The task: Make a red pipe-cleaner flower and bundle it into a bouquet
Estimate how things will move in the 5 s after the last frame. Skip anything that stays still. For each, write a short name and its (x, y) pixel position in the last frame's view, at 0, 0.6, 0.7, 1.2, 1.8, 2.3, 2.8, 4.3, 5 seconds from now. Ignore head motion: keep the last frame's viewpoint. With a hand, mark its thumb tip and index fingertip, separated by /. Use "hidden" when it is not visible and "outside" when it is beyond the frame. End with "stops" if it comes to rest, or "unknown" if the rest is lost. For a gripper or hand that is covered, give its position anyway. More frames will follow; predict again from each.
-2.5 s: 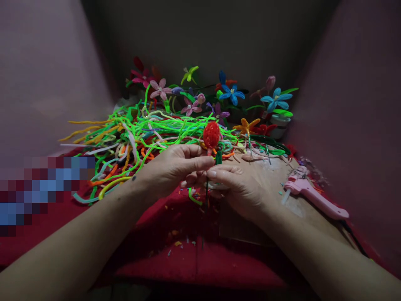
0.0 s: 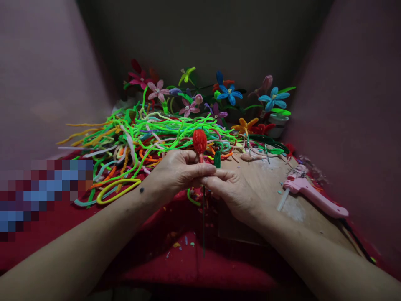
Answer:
red pipe-cleaner flower bud on a wire stem: (200, 141) (201, 142) (201, 143) (210, 137) (212, 142) (206, 139) (198, 142) (257, 127) (257, 121)
small roll of tape: hidden (211, 201) (210, 201) (211, 191) (210, 193) (208, 196) (209, 197) (224, 176) (224, 170)
left hand: (218, 168)/(205, 175) (209, 162)/(193, 178) (210, 164)/(192, 179) (205, 151)/(201, 165) (210, 165)/(200, 176) (212, 167)/(202, 175) (207, 165)/(215, 165) (217, 172)/(210, 175) (214, 167)/(214, 173)
right hand: (200, 178)/(198, 192) (199, 186)/(181, 194) (198, 188)/(179, 196) (203, 180)/(195, 195) (196, 186)/(188, 196) (196, 183)/(191, 196) (203, 172)/(183, 194) (220, 154)/(211, 159) (220, 158)/(210, 149)

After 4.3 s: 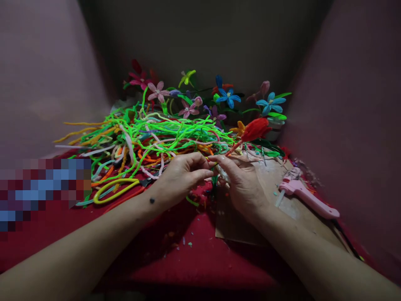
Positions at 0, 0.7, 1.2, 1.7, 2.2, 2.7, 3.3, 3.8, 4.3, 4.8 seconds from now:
red pipe-cleaner flower bud on a wire stem: (254, 130) (254, 124) (250, 119) (253, 123) (247, 122) (248, 121) (267, 118) (264, 120) (247, 125) (238, 131)
small roll of tape: (222, 176) (223, 171) (222, 171) (225, 172) (223, 169) (233, 163) (243, 156) (243, 158) (237, 166) hidden
dark green pipe-cleaner leaf: (214, 182) (214, 182) (214, 182) (214, 182) (214, 182) (214, 182) (214, 182) (224, 168) (212, 141) (217, 137)
left hand: (216, 173)/(209, 175) (213, 168)/(212, 174) (211, 171)/(213, 174) (218, 169)/(212, 172) (212, 164)/(207, 171) (214, 166)/(214, 174) (220, 176)/(211, 182) (221, 185)/(213, 192) (212, 159)/(203, 165) (213, 164)/(210, 167)
right hand: (218, 156)/(210, 160) (218, 159)/(209, 150) (217, 159)/(209, 152) (217, 156)/(213, 160) (216, 154)/(206, 153) (216, 155)/(215, 156) (240, 142)/(237, 143) (236, 148)/(233, 148) (225, 158)/(223, 158) (214, 166)/(216, 170)

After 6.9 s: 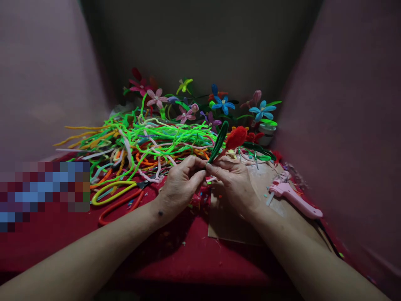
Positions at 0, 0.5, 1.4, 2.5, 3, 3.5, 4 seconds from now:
red pipe-cleaner flower bud on a wire stem: (236, 138) (236, 138) (237, 138) (231, 130) (237, 130) (238, 124) (245, 134)
dark green pipe-cleaner leaf: (219, 142) (217, 143) (216, 145) (229, 150) (232, 147) (230, 141) (228, 145)
left hand: (208, 170)/(209, 169) (205, 169)/(204, 170) (204, 169)/(203, 176) (206, 172)/(205, 182) (209, 174)/(207, 173) (207, 172)/(206, 178) (204, 176)/(207, 180)
right hand: (208, 164)/(204, 164) (207, 169)/(200, 166) (209, 169)/(202, 172) (206, 173)/(207, 163) (208, 167)/(210, 164) (207, 169)/(206, 162) (205, 169)/(207, 168)

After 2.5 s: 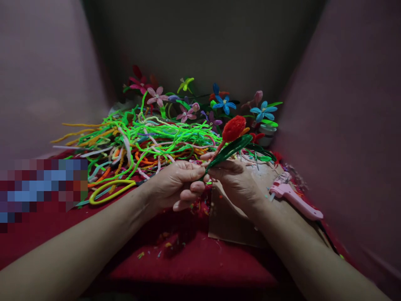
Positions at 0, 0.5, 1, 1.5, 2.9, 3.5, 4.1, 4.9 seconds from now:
red pipe-cleaner flower bud on a wire stem: (234, 130) (240, 129) (241, 123) (248, 134) (237, 137) (234, 127) (238, 134) (235, 121)
dark green pipe-cleaner leaf: (231, 150) (235, 147) (233, 141) (230, 145) (219, 147) (230, 150) (234, 153) (229, 139)
left hand: (207, 172)/(207, 182) (210, 174)/(208, 173) (209, 172)/(207, 178) (206, 176)/(208, 180) (203, 173)/(202, 183) (209, 175)/(210, 186) (210, 176)/(212, 182) (210, 172)/(210, 181)

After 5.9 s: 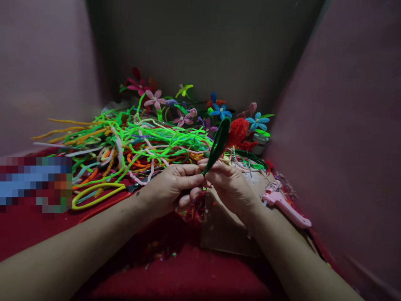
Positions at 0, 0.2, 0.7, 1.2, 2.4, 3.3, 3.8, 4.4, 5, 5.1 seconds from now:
red pipe-cleaner flower bud on a wire stem: (237, 132) (243, 137) (238, 141) (235, 134) (237, 142) (241, 137) stops
dark green pipe-cleaner leaf: (219, 143) (222, 147) (218, 148) (218, 154) (230, 157) (233, 151) (224, 149) (222, 147) stops
left hand: (207, 177)/(206, 185) (207, 184)/(206, 188) (200, 181)/(201, 181) (208, 176)/(203, 186) (203, 177)/(201, 185) (205, 178)/(204, 184) (204, 181)/(204, 180) (204, 178)/(201, 187) (206, 181)/(206, 186) (207, 180)/(206, 188)

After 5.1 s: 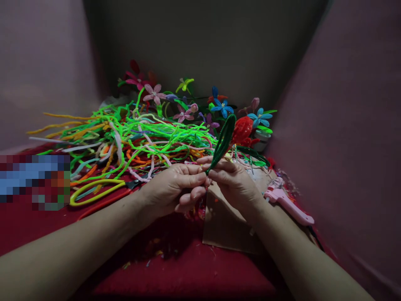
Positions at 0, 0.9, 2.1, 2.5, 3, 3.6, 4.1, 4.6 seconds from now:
red pipe-cleaner flower bud on a wire stem: (242, 130) (239, 127) (246, 137) (240, 133) (241, 131) (241, 135) (244, 133) (239, 131)
dark green pipe-cleaner leaf: (223, 141) (224, 150) (236, 152) (228, 145) (224, 140) (222, 143) (228, 152) (226, 149)
left hand: (209, 176)/(208, 184) (208, 175)/(206, 186) (206, 176)/(204, 180) (203, 171)/(199, 183) (205, 175)/(204, 186) (203, 173)/(198, 183) (207, 174)/(205, 186) (204, 171)/(198, 183)

